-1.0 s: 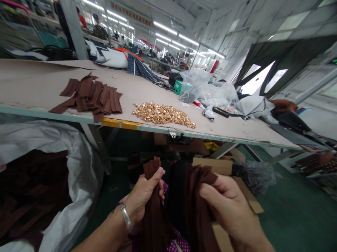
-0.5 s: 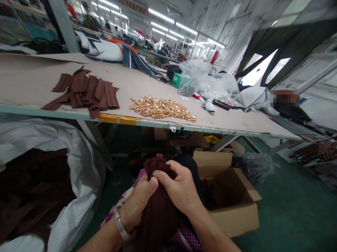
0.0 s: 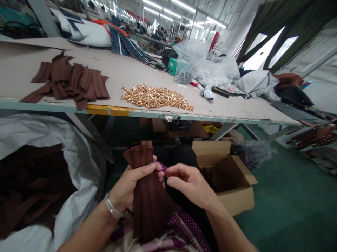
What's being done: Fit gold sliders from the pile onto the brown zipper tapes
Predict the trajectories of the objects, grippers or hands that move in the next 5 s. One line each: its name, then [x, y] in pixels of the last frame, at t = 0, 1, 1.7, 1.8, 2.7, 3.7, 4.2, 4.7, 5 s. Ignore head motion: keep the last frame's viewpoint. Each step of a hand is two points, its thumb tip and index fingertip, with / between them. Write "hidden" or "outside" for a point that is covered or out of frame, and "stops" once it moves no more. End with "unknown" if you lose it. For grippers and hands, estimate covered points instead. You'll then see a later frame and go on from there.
bundle of brown zipper tapes: [147, 189] [153, 191] [150, 191] [150, 192] [155, 175] [145, 169] [144, 173] [148, 173] [148, 172]
left hand: [156, 167]/[155, 159] [158, 174]/[162, 162] [163, 183]/[166, 167] [163, 185]/[167, 179] [143, 150]/[152, 155] [136, 154]/[151, 160] [153, 162]/[151, 166] [164, 179]/[159, 168] [164, 181]/[158, 159]
right hand: [167, 181]/[164, 175] [175, 193]/[173, 198] [170, 197]/[177, 205] [174, 193]/[182, 202] [165, 184]/[157, 179] [156, 191]/[150, 174] [156, 197]/[148, 178] [153, 175]/[151, 163] [152, 175]/[158, 179]

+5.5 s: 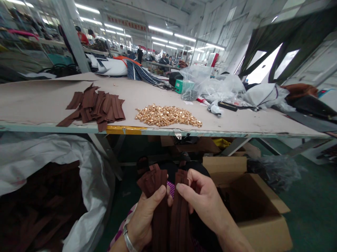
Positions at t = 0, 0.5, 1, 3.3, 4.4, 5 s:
bundle of brown zipper tapes: [161, 203] [160, 198] [165, 197] hidden [158, 143] [159, 147]
left hand: [167, 187]/[167, 191] [174, 202]/[170, 178] [181, 210]/[180, 202] unknown
right hand: [177, 183]/[188, 192] [171, 189]/[166, 205] [169, 181]/[164, 183] [171, 122]/[168, 121] [168, 121]/[168, 124] [182, 137]/[178, 135]

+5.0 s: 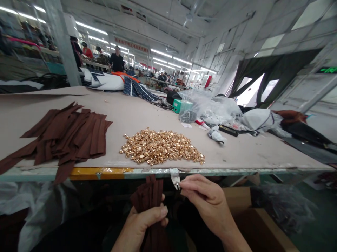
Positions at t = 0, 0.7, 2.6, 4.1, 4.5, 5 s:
bundle of brown zipper tapes: [150, 203] [155, 207] [151, 205] [163, 192] stops
brown zipper tape: hidden hidden [175, 220] [176, 206] stops
left hand: [166, 206]/[163, 198] [170, 212]/[168, 202] [176, 202]/[167, 200] [182, 190]/[175, 189] [180, 188]/[174, 188] [180, 186]/[175, 186]
right hand: [183, 190]/[179, 188] [176, 191]/[174, 183] [184, 214]/[180, 217] [183, 189]/[188, 195] [183, 187]/[187, 194] [182, 186]/[187, 193]

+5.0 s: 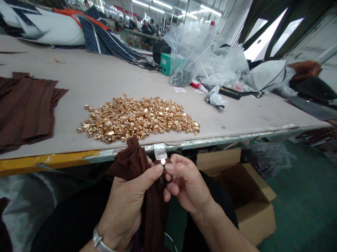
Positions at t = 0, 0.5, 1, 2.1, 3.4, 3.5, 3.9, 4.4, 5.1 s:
bundle of brown zipper tapes: [141, 175] [139, 175] [139, 175] [139, 171] [132, 185] [127, 183] [124, 182] [132, 188] [143, 191]
brown zipper tape: [160, 190] [159, 191] [159, 192] [163, 187] [171, 132] [158, 134] [146, 138] [180, 170] [178, 166]
left hand: [165, 166]/[157, 167] [164, 166]/[156, 167] [164, 166]/[157, 167] [163, 164]/[154, 167] [161, 183]/[150, 182] [156, 180]/[146, 179] [152, 179]/[142, 178] [155, 184]/[149, 180] [165, 195]/[159, 185]
right hand: [167, 166]/[174, 172] [168, 167]/[175, 172] [167, 165]/[174, 172] [166, 162]/[172, 170] [155, 140]/[162, 143] [151, 135]/[153, 140] [150, 140]/[148, 139] [167, 174]/[164, 171] [164, 165]/[162, 167]

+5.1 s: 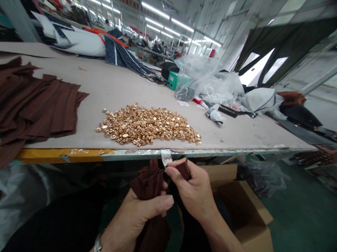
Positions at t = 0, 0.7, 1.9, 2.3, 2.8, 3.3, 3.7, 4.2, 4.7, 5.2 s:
bundle of brown zipper tapes: [151, 190] [157, 194] [146, 187] [145, 187] [142, 175] [142, 171] [145, 169] [145, 170] [143, 171] [144, 174]
brown zipper tape: [183, 170] [192, 192] [193, 201] [192, 192] [191, 186] [188, 182] [187, 181] [186, 181] [191, 183] hidden
brown zipper tape: hidden hidden [175, 210] [172, 208] [171, 199] [170, 194] [170, 192] [170, 190] [173, 186] [176, 191]
left hand: [171, 195]/[165, 187] [186, 209]/[180, 185] [166, 184]/[160, 179] [164, 180]/[157, 175] [164, 170]/[156, 170] [165, 169]/[158, 170] [168, 169]/[162, 170] [168, 166]/[163, 167] [166, 167]/[159, 168] [168, 171]/[161, 169]
right hand: [171, 168]/[169, 170] [167, 198]/[175, 190] [180, 197]/[177, 195] [171, 191]/[175, 195] [177, 175]/[185, 181] [175, 174]/[183, 178] [173, 171]/[181, 177] [172, 167]/[179, 174] [175, 160]/[179, 169] [173, 140]/[176, 143]

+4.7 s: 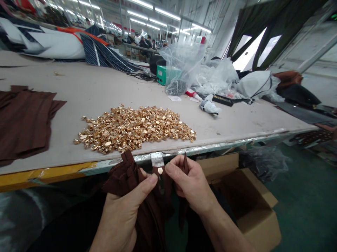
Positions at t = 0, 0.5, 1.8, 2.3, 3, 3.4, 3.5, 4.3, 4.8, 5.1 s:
bundle of brown zipper tapes: [129, 183] [131, 187] [116, 200] [132, 199] [136, 209] [137, 207] [132, 206] [137, 205] [126, 190] [128, 184]
brown zipper tape: [164, 196] [167, 201] [146, 148] [175, 184] [182, 190] [194, 203] [194, 200] [187, 199] [184, 198] [181, 192]
brown zipper tape: hidden hidden hidden hidden hidden [163, 224] [166, 228] [164, 231] [161, 220] [161, 211]
left hand: [156, 175]/[148, 176] [157, 179]/[150, 178] [144, 196]/[138, 196] [155, 199]/[152, 191] [162, 224]/[165, 212] [164, 207]/[159, 199] [164, 203]/[153, 195] [158, 196]/[152, 192] [154, 180]/[144, 181] [155, 178]/[145, 179]
right hand: [165, 165]/[171, 174] [161, 143]/[164, 145] [147, 150]/[147, 151] [157, 186]/[162, 184] [155, 203]/[156, 190] [170, 200]/[177, 205] [171, 196]/[174, 194] [164, 203]/[166, 199] [168, 183]/[179, 188] [168, 179]/[177, 182]

